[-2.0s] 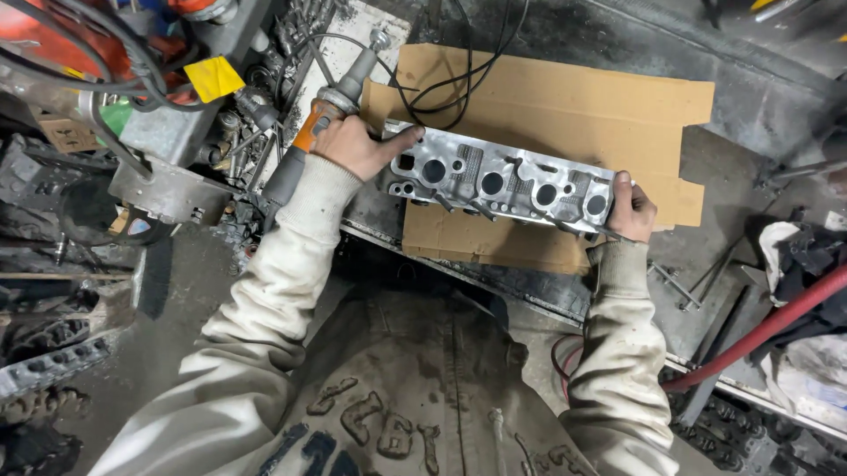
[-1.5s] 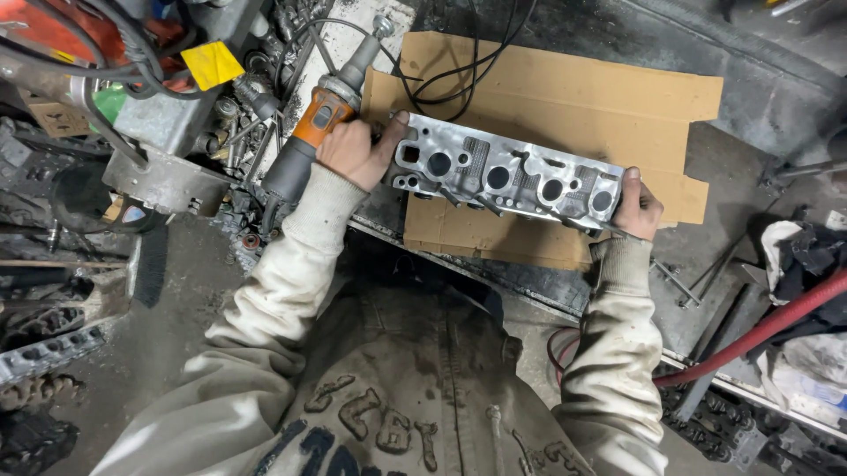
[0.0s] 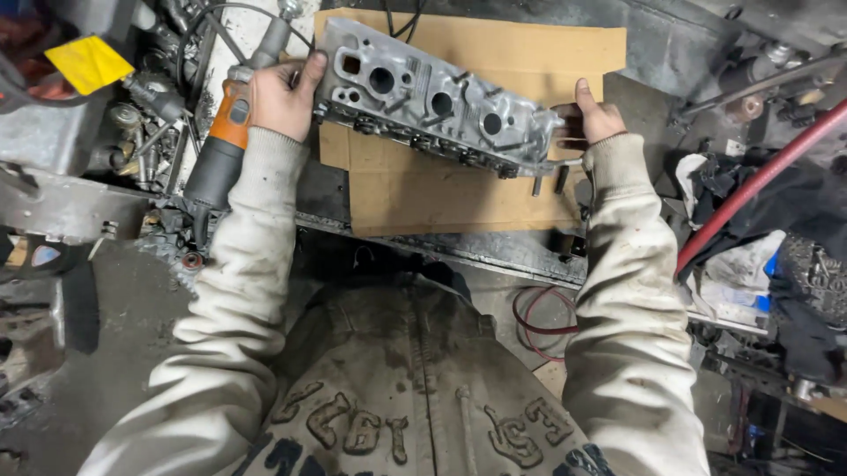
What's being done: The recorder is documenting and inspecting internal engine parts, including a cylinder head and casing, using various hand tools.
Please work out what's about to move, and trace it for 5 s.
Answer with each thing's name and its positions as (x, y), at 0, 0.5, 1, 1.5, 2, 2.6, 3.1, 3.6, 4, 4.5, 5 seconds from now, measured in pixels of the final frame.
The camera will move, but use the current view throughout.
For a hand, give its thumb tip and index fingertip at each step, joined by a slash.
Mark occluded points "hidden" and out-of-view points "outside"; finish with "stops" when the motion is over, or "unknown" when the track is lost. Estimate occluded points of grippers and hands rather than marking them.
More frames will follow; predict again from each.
aluminium cylinder head: (437, 106) (482, 74) (486, 85) (493, 89) (493, 98) (464, 201) (495, 208) (502, 191) (507, 205) (506, 206) (531, 198)
square steel stamping punch: hidden hidden (340, 27) hidden hidden hidden hidden hidden hidden hidden (342, 150)
left hand: (321, 55)/(307, 82) (426, 57)/(427, 68) (386, 11)/(401, 21) (432, 50)/(440, 42) (333, 44)/(370, 36) (393, 164)/(389, 141) (456, 171)/(440, 143) (467, 174)/(447, 134) (469, 182)/(448, 140) (462, 184)/(447, 146) (347, 153)/(362, 128)
right hand: (584, 78)/(563, 111) (655, 88)/(618, 98) (647, 80)/(628, 79) (623, 53)/(604, 98) (591, 102)/(565, 123) (543, 183)/(531, 208) (566, 190)/(589, 111) (563, 108)/(529, 128) (494, 161)/(508, 133) (600, 132)/(568, 114) (599, 120)/(560, 119)

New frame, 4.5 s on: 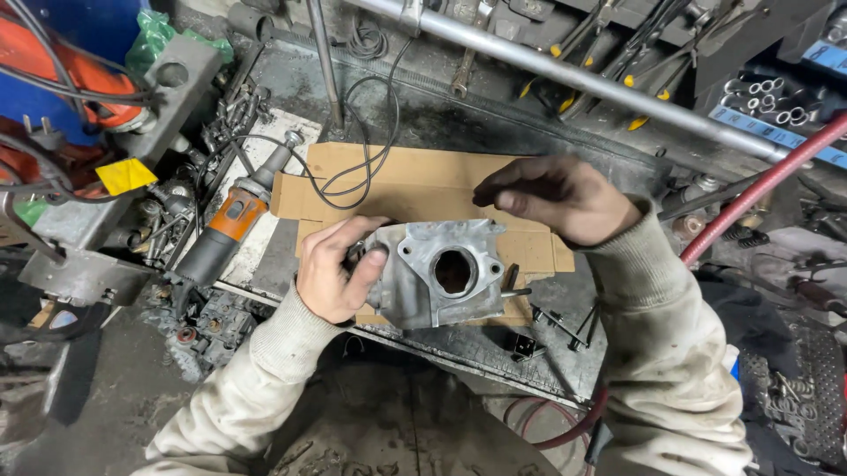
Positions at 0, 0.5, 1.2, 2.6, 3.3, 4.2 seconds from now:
hammer with black handle: hidden hidden hidden hidden (592, 411) (735, 308)
square steel stamping punch: hidden (303, 224) (531, 184) (554, 176) (510, 192) (503, 187)
left hand: (389, 251)/(384, 223) (307, 226)/(321, 208) (517, 180)/(521, 153) (554, 197)/(540, 183) (512, 216)/(488, 201) (499, 209)/(468, 188)
right hand: (497, 214)/(479, 201) (506, 206)/(482, 205) (549, 196)/(524, 186) (573, 168)/(550, 162) (599, 357)/(628, 353) (702, 289)/(688, 295)

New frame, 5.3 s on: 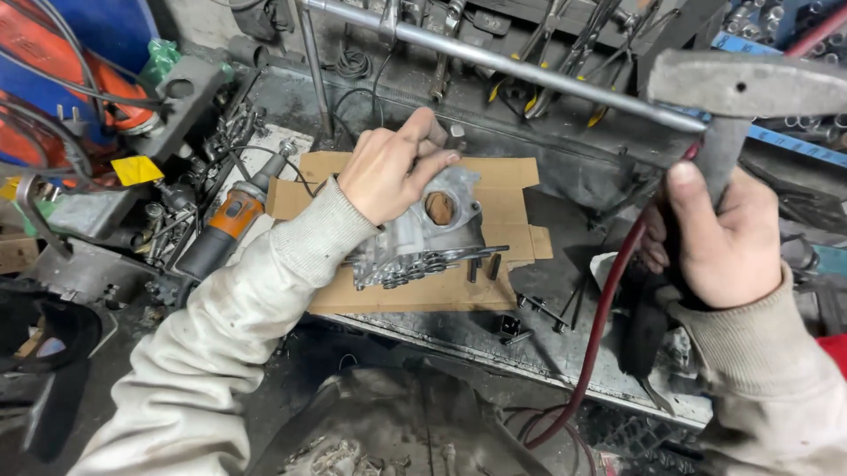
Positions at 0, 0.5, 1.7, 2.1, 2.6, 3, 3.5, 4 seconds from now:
aluminium cylinder head: (423, 231) (423, 231) (423, 231) (423, 231) (443, 238) (448, 230) (462, 219) (444, 215)
hammer with black handle: (701, 198) (695, 265) (668, 237) (600, 333) (576, 334) (598, 322) stops
square steel stamping punch: (454, 139) (458, 141) (450, 152) (445, 164) (433, 187) (415, 186) (423, 164) (419, 165)
left hand: (454, 155)/(432, 140) (457, 158)/(432, 148) (447, 168)/(425, 156) (448, 187)/(435, 161) (435, 203)/(428, 178) (431, 197)/(421, 170) (439, 174)/(423, 165) (428, 184)/(424, 168)
right hand: (667, 178)/(657, 203) (684, 235)/(676, 258) (647, 241)/(635, 259) (586, 340)/(603, 349) (564, 345)/(580, 350) (582, 329)/(602, 338) (546, 281)/(553, 276) (516, 256)/(520, 252)

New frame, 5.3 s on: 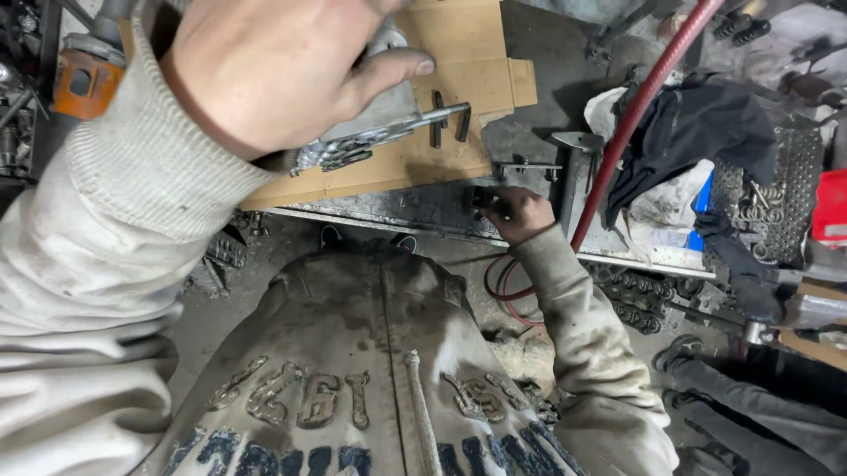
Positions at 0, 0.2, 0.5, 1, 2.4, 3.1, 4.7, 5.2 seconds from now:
aluminium cylinder head: (371, 119) (358, 109) (336, 91) (363, 95) (346, 90) (304, 113) (296, 121) (296, 121)
hammer with black handle: (572, 178) (572, 178) (572, 178) (572, 178) (572, 178) hidden (619, 163) (632, 150)
square steel stamping punch: (437, 118) (437, 118) (437, 118) (437, 118) hidden (462, 38) outside outside
square steel stamping punch: (463, 126) (469, 124) (443, 83) hidden (444, 131) stops
right hand: (485, 207)/(492, 188) (460, 138)/(473, 128) (433, 93)/(447, 85) (460, 100)/(473, 95) (439, 140)/(459, 118) (502, 48)/(514, 18) (656, 116)/(639, 139) unknown

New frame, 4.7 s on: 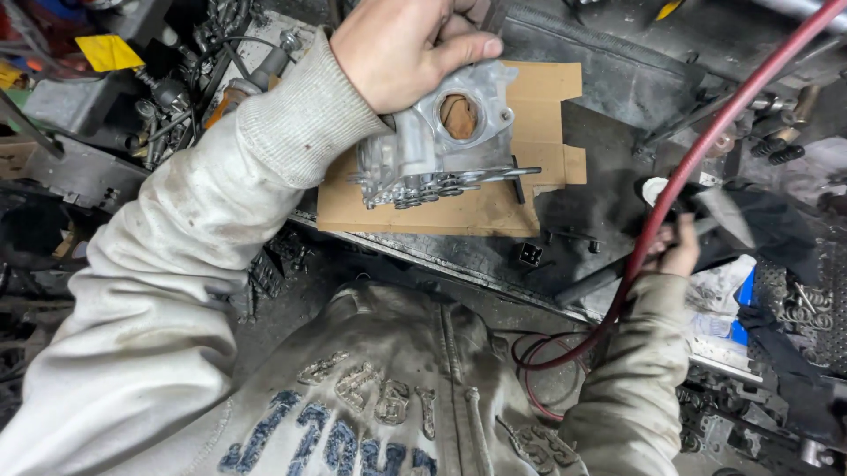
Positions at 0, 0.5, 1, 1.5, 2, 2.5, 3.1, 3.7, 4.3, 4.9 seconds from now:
hammer with black handle: (655, 251) (671, 231) (724, 163) (703, 128) (747, 138) (676, 280) (697, 281) (752, 190) (699, 183) (647, 157)
square steel stamping punch: (495, 16) (485, 18) (505, 22) (510, 13) (498, 39) (495, 9) (492, 15) (501, 32) (504, 26) (498, 35)
left hand: (492, 48)/(464, 25) (492, 43)/(453, 38) (511, 50)/(479, 46) (508, 49)/(488, 23) (492, 67)/(479, 34) (501, 43)/(477, 30) (497, 52)/(469, 38) (501, 60)/(483, 34) (504, 62)/(485, 30) (495, 60)/(481, 31)

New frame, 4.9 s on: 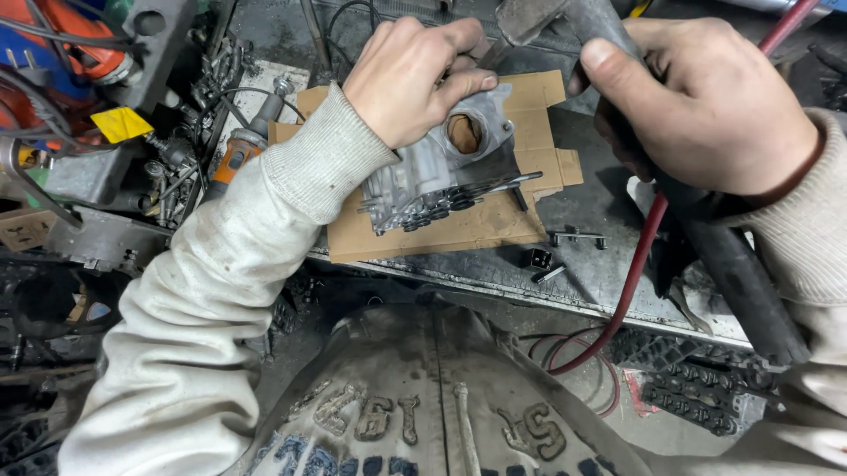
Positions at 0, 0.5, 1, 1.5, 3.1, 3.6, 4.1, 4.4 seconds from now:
aluminium cylinder head: (443, 161) (443, 161) (443, 161) (476, 153) hidden (456, 151) (442, 157) (437, 161)
hammer with black handle: (655, 145) (701, 166) (715, 240) (685, 285) (668, 298) stops
square steel stamping punch: (495, 54) (492, 57) (468, 51) (478, 83) hidden hidden hidden hidden
left hand: (494, 76)/(477, 52) (494, 81)/(478, 56) (474, 77)/(453, 69) (482, 100)/(471, 78) unknown
right hand: (592, 58)/(589, 95) outside/(681, 60) (695, 227)/(694, 248) (667, 291)/(695, 292) (582, 262)/(585, 255) (549, 265)/(558, 255) (502, 171)/(514, 126) (478, 170)/(486, 126)

